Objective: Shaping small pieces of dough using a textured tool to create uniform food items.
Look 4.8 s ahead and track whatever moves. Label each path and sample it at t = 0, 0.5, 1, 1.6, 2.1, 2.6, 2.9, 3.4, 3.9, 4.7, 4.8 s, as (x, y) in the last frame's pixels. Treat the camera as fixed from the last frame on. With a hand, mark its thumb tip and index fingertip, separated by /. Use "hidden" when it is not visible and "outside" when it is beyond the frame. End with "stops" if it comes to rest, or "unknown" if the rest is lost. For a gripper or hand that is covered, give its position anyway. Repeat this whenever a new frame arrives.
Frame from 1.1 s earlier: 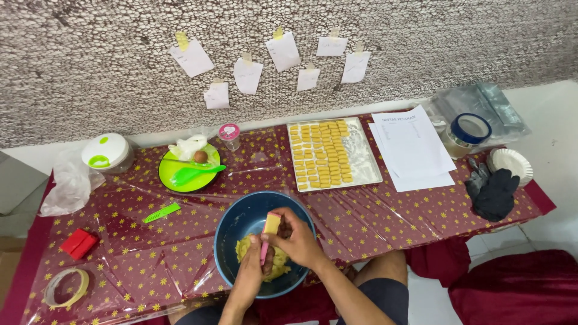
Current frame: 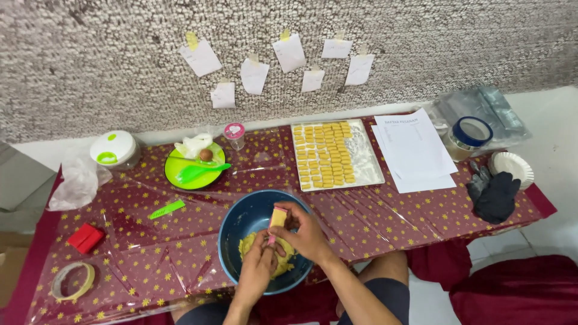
right hand: (271, 229)/(274, 206) (277, 225)/(277, 216) (276, 222)/(279, 224) (282, 216)/(279, 227) (273, 226)/(276, 226) (270, 232)/(275, 224) (270, 238)/(271, 218) (270, 237)/(274, 206) (271, 234)/(276, 208) (272, 227)/(276, 205) (272, 227)/(277, 203)

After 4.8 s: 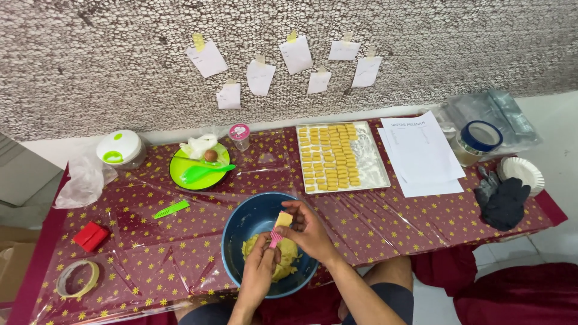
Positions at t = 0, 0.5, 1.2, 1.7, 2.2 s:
left hand: (272, 247)/(282, 239) (271, 247)/(282, 240) (268, 249)/(279, 249) (268, 249)/(276, 253) (267, 247)/(277, 247)

